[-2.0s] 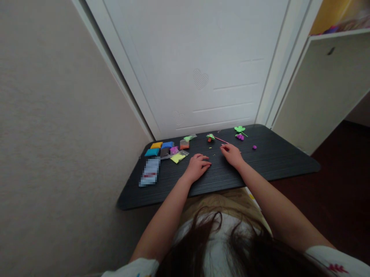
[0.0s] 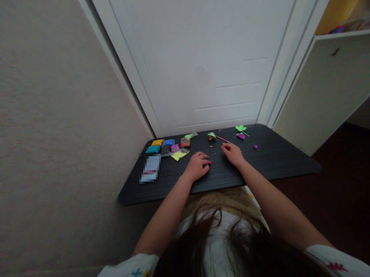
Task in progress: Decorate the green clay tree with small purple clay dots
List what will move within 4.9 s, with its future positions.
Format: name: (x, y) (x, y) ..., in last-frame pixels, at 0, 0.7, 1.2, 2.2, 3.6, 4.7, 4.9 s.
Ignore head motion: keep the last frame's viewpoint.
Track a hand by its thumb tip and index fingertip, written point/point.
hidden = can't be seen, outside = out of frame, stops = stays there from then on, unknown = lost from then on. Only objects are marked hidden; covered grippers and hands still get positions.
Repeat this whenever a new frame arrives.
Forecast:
left hand: (209, 166)/(214, 164) (197, 154)/(196, 154) (192, 151)/(192, 152) (204, 159)/(203, 158) (209, 162)/(208, 161) (188, 148)/(192, 149) (187, 148)/(191, 148)
right hand: (222, 148)/(222, 146) (210, 153)/(213, 151) (201, 161)/(204, 157) (210, 148)/(213, 149) (220, 144)/(221, 145) (220, 145)/(221, 146) unknown

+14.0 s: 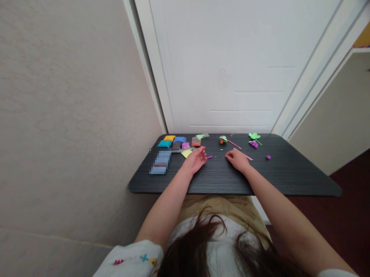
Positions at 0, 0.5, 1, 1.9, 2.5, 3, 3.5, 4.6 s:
small purple clay piece: hidden hidden (228, 174) (235, 186) (228, 165) hidden hidden hidden
tiny yellow-green clay bit: hidden hidden (240, 172) (239, 184) hidden hidden hidden hidden
left hand: (201, 148)/(204, 149) (208, 147)/(211, 148) (228, 176)/(233, 170) (235, 192)/(238, 183) (223, 164)/(227, 168) (221, 165)/(221, 165) (221, 171)/(222, 171) (222, 173)/(223, 173)
right hand: (227, 156)/(227, 155) (228, 150)/(228, 151) (244, 181)/(240, 172) (241, 189)/(239, 177) (235, 170)/(232, 164) (238, 164)/(237, 167) (235, 169)/(236, 170) (232, 172)/(230, 171)

